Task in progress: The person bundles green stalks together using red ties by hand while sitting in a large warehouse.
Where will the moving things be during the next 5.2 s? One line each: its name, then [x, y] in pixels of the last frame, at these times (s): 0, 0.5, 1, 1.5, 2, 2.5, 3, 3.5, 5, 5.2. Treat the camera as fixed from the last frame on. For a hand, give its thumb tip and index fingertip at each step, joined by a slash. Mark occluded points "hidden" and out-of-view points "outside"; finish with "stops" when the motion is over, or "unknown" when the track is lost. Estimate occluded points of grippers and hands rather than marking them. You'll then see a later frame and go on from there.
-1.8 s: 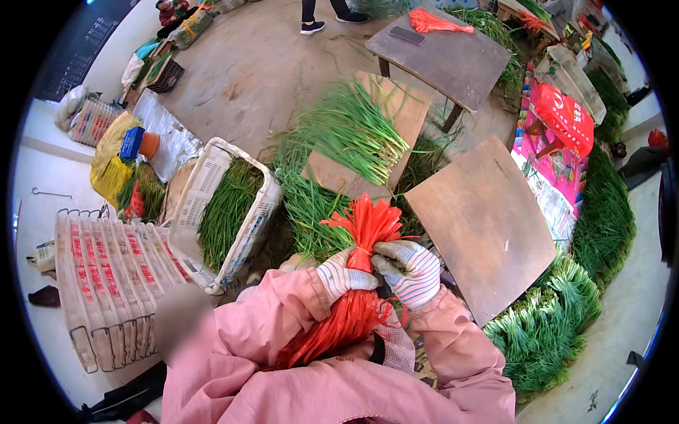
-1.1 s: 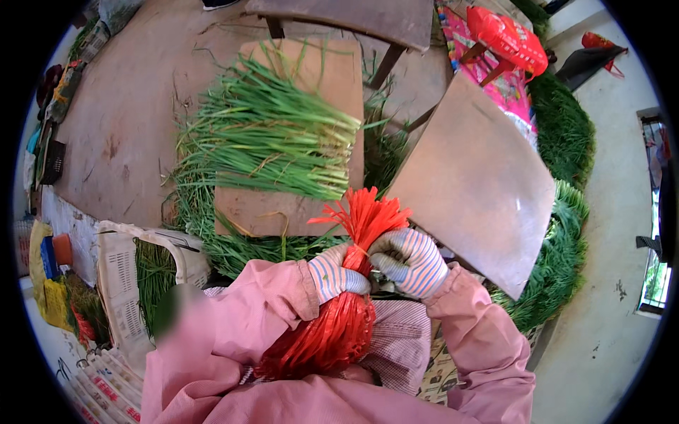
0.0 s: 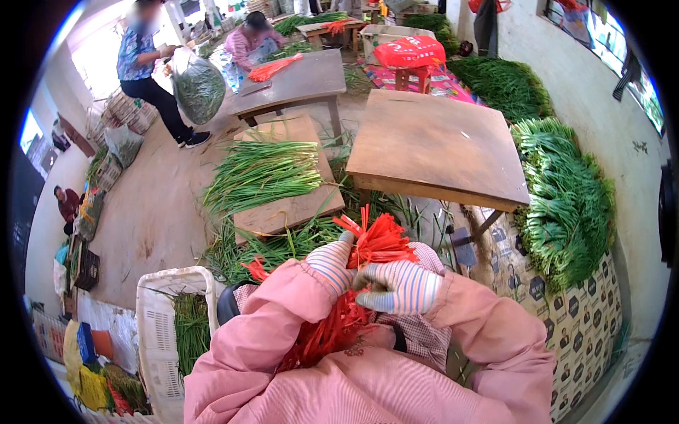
bundle of red plastic ties: [352, 278] [342, 284] [331, 267] [331, 260] [331, 254] [379, 257] [389, 263] [379, 247] [349, 244] [340, 234]
left hand: [356, 264]/[354, 244] [359, 272]/[366, 253] [335, 259]/[346, 250] [340, 235]/[345, 229] [332, 233]/[343, 230] [392, 256]/[397, 235] [393, 267]/[379, 244] [382, 259]/[369, 219] [372, 253]/[373, 221] [357, 273]/[358, 234]
right hand: [361, 301]/[358, 287] [473, 240]/[435, 230] [424, 264]/[401, 273] [382, 270]/[374, 262] [393, 249]/[377, 238] [377, 273]/[370, 236] [394, 223]/[395, 214] [390, 203]/[394, 195] [331, 200]/[337, 176] [323, 183]/[328, 167]

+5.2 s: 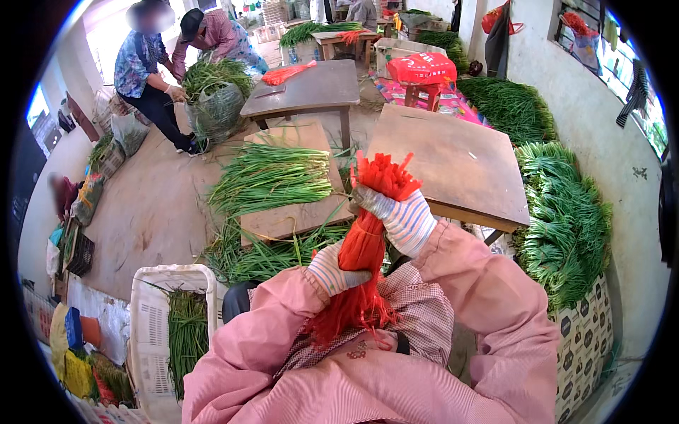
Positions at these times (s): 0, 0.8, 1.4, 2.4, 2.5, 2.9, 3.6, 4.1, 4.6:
bundle of red plastic ties: [364, 244] [354, 247] [338, 250] [352, 248] [343, 245] [348, 241] [350, 243] [331, 235] [316, 236]
left hand: [374, 282]/[377, 245] [377, 257]/[383, 221] [356, 243]/[369, 198] [362, 254]/[381, 195] [351, 239]/[365, 184] [349, 199]/[357, 179] [336, 164]/[341, 171] [312, 160]/[317, 182] [260, 161]/[281, 180]
right hand: [357, 195]/[361, 181] [334, 210]/[339, 182] [328, 227]/[331, 197] [341, 210]/[337, 187] [322, 210]/[317, 177] [326, 182]/[323, 166] [347, 210]/[343, 200] [371, 245]/[369, 239] [373, 247]/[372, 251]

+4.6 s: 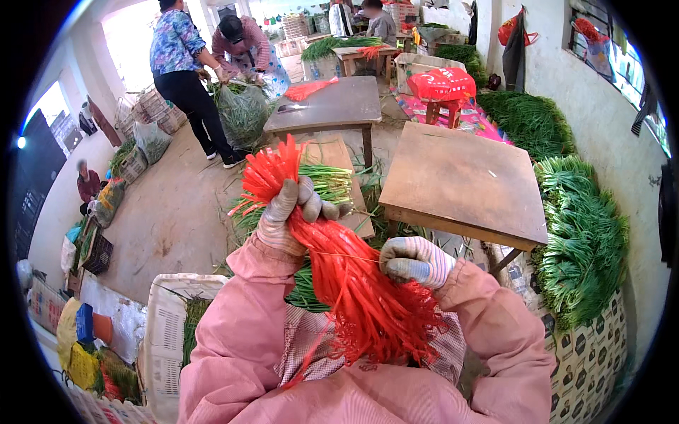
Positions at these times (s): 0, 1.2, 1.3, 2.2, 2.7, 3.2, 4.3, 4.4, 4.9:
bundle of red plastic ties: [334, 257] [475, 261] [476, 282] [521, 348] [521, 341] [497, 317] stops
single red plastic tie: hidden hidden hidden hidden hidden hidden outside [455, 413] [480, 205]
left hand: [281, 184]/[301, 202] [472, 202]/[474, 227] [468, 226]/[471, 250] [548, 317]/[539, 303] [483, 309]/[484, 294] [460, 306]/[470, 294] [454, 301]/[459, 291] [454, 301]/[459, 290] [388, 287]/[392, 283]
right hand: [389, 268]/[387, 272] [478, 307]/[497, 265] [489, 326]/[499, 290] [504, 382]/[514, 363] [513, 352]/[524, 346] [504, 382]/[505, 380] outside [488, 403]/[491, 402] [513, 180]/[508, 178]

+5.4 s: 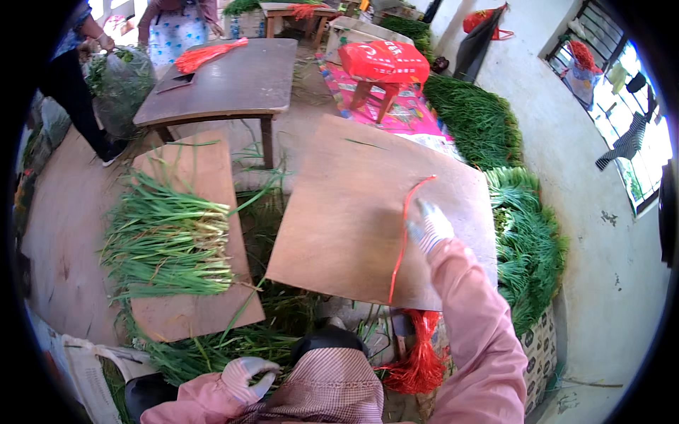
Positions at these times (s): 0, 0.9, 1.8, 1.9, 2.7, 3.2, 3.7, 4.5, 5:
bunch of green stalks: hidden [179, 269] [195, 269] [202, 294] [170, 332] [177, 319] [163, 343] [145, 349] [164, 357]
left hand: [277, 376]/[280, 368] [260, 406]/[251, 386] [232, 407]/[230, 389] [228, 391]/[218, 364] [181, 335]/[202, 321] [210, 350]/[216, 341] [171, 337]/[189, 330] [164, 341]/[168, 339] [188, 363]/[192, 362]
right hand: [422, 221]/[430, 203] [231, 288]/[233, 266] [249, 309]/[249, 311] [247, 339]/[245, 334] [216, 372]/[211, 357] [225, 363]/[223, 356] [214, 350]/[214, 344] [240, 303]/[244, 290] [244, 364]/[248, 371]

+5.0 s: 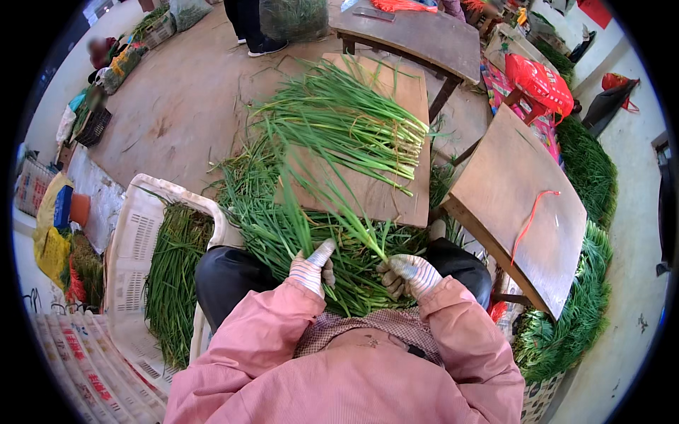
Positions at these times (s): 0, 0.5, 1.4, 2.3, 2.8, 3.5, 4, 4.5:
bunch of green stalks: [298, 228] [316, 210] [291, 221] [280, 189] [289, 172] [299, 173] [265, 209] [276, 219]
left hand: [330, 240]/[325, 244] [347, 238]/[338, 244] [313, 224]/[316, 233] [311, 217]/[304, 221] [318, 199]/[313, 202] [315, 201]/[317, 209] [305, 220]/[306, 212] [308, 219]/[308, 212]
right hand: [391, 259]/[381, 270] [357, 254]/[352, 249] [362, 258]/[363, 253] [351, 267]/[357, 261] [350, 272]/[347, 260] [349, 254]/[350, 243] [384, 215]/[386, 212] [412, 180]/[419, 175]

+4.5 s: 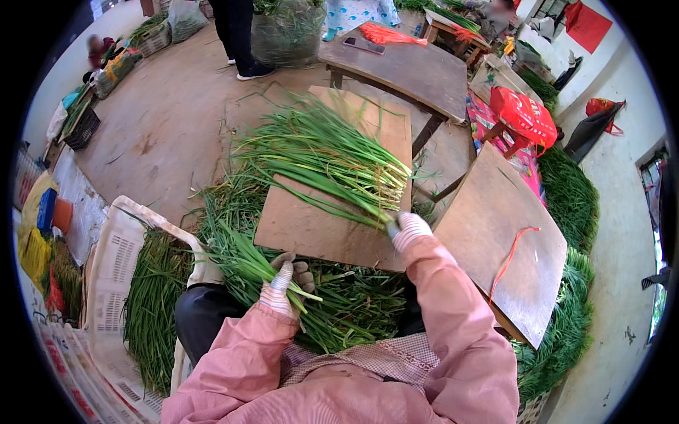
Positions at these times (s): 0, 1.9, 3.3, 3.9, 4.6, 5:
bunch of green stalks: [256, 263] [230, 248] [285, 263] [368, 319] [532, 153] [503, 229]
small bunch of green stalks: [337, 199] [344, 199] [346, 222] stops
left hand: [287, 264]/[287, 256] [272, 269]/[272, 252] [336, 284]/[345, 276] [287, 259]/[295, 255] [262, 274]/[261, 267] [339, 261]/[351, 251]
right hand: [391, 222]/[398, 217] [373, 251]/[373, 249] [332, 317]/[329, 304] [467, 357]/[462, 341] [560, 211]/[554, 209] [525, 276]/[536, 258]

